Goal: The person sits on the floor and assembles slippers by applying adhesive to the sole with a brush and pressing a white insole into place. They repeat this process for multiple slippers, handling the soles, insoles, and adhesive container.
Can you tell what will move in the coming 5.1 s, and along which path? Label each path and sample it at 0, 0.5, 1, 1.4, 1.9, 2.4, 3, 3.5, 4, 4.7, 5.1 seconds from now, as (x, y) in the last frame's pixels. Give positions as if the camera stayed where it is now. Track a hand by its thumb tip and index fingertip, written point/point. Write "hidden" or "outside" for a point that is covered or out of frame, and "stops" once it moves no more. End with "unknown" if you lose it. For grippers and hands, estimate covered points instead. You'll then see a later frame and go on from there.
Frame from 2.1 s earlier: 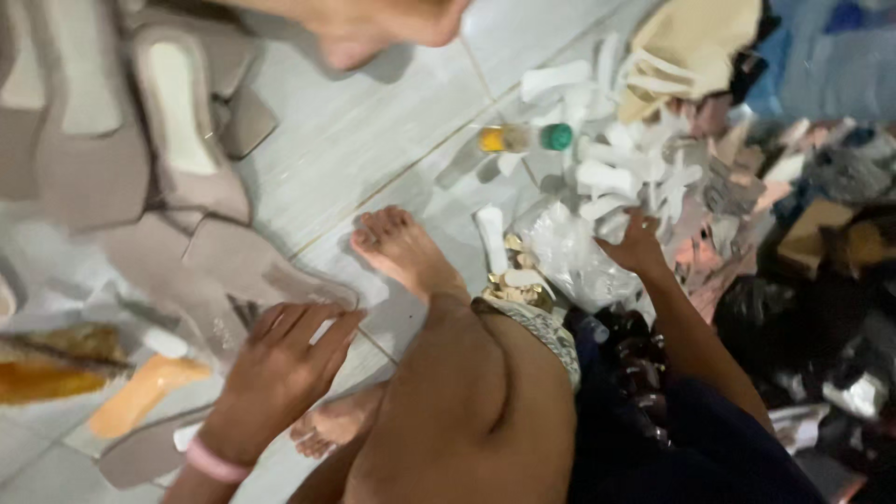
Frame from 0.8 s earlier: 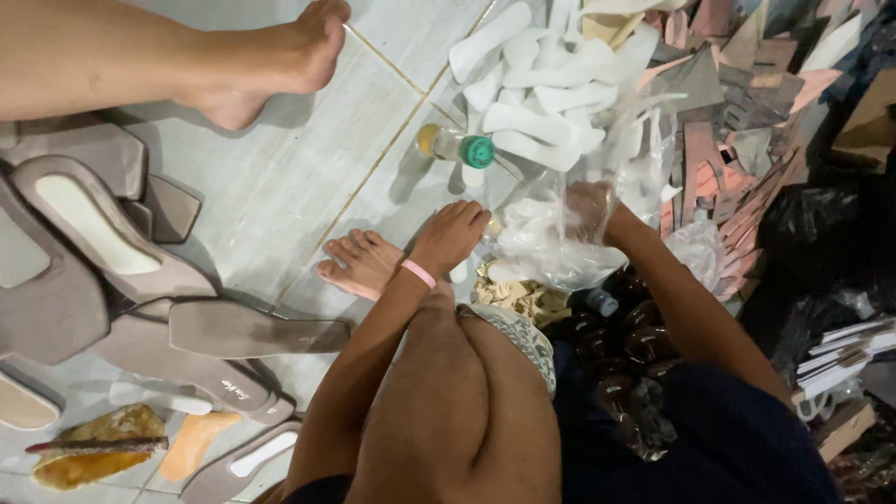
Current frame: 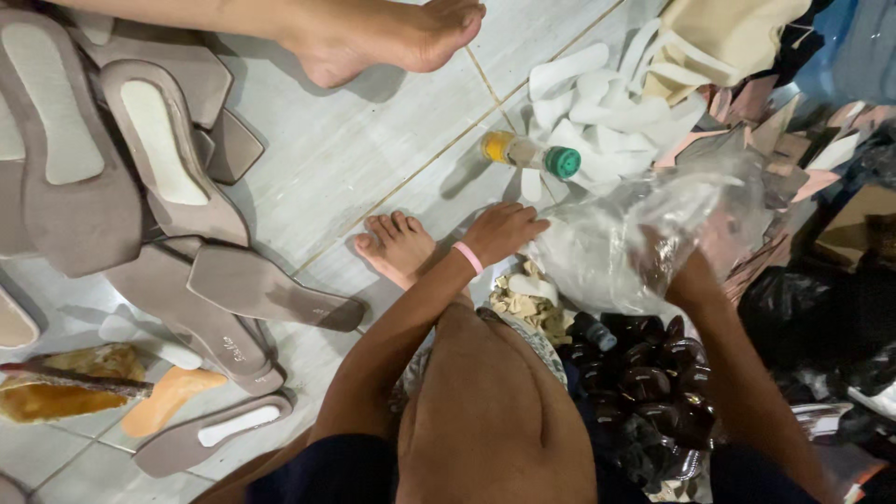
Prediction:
clear plastic bag of white insoles: (630, 238) (658, 213) stops
white foam insole pad: hidden (849, 209) (730, 204) (677, 233) (671, 224) (657, 227) (621, 222) (624, 230) (643, 260) (620, 254) (652, 249)
white foam insole pad: hidden hidden hidden hidden hidden hidden hidden hidden (563, 242) (556, 257) (540, 266)
left hand: (547, 230)/(565, 217) (541, 237)/(560, 201) (613, 275)/(616, 211) (595, 263)/(601, 238) (557, 236)/(591, 219) (591, 237)/(599, 217) (576, 223)/(560, 217) (587, 221)/(572, 215) (576, 213)/(574, 210) (581, 226)/(578, 211) (568, 250)/(567, 214)
right hand: (631, 242)/(644, 228) (817, 208)/(820, 202) (705, 233)/(701, 223) (658, 249)/(619, 233) (651, 228)/(637, 220) (620, 241)/(622, 230) (602, 242)/(608, 236) (605, 267)/(613, 231) (620, 251)/(617, 240) (612, 264)/(607, 229) (634, 248)/(634, 251)

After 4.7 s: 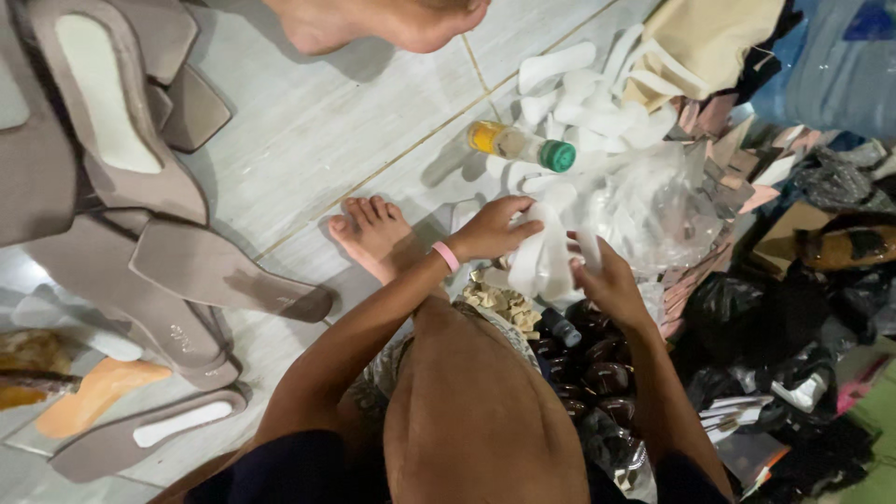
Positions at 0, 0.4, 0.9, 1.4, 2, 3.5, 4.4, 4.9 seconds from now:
white foam insole pad: (588, 252) (616, 249) (596, 219) (705, 200) (483, 195) (340, 177) (302, 248) (328, 213)
white foam insole pad: (529, 252) (511, 260) (521, 257) (508, 255) hidden (279, 159) stops
left hand: (556, 223)/(552, 208) (540, 246)/(541, 210) (552, 230)/(551, 214) (543, 235)/(551, 217) (445, 265)/(447, 251) (283, 281)/(237, 257) (352, 274)/(343, 260) (352, 295)/(288, 286)
right hand: (580, 261)/(576, 228) (600, 247)/(598, 250) (570, 215)/(570, 219) (665, 183)/(676, 174) (493, 175)/(498, 167) (347, 202)/(328, 172) (289, 266)/(280, 240) (322, 221)/(311, 197)

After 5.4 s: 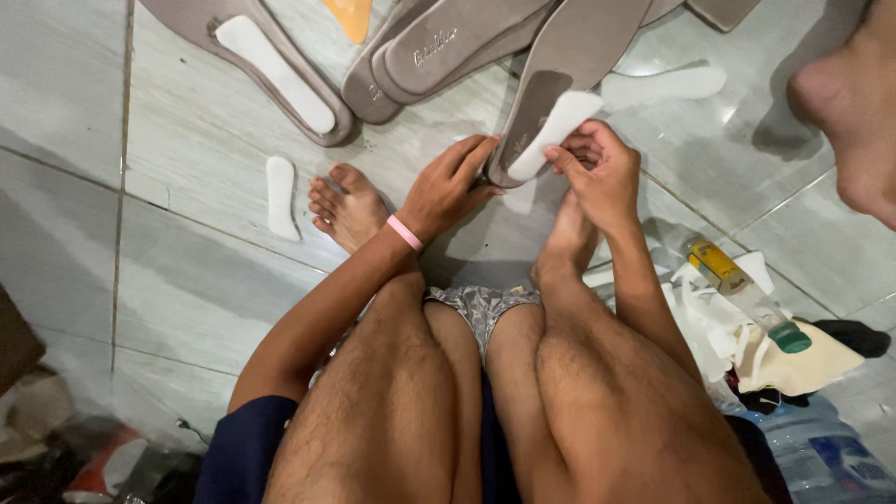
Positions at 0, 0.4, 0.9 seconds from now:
left hand: (508, 189)/(506, 125) (502, 187)/(505, 163) (508, 185)/(515, 162)

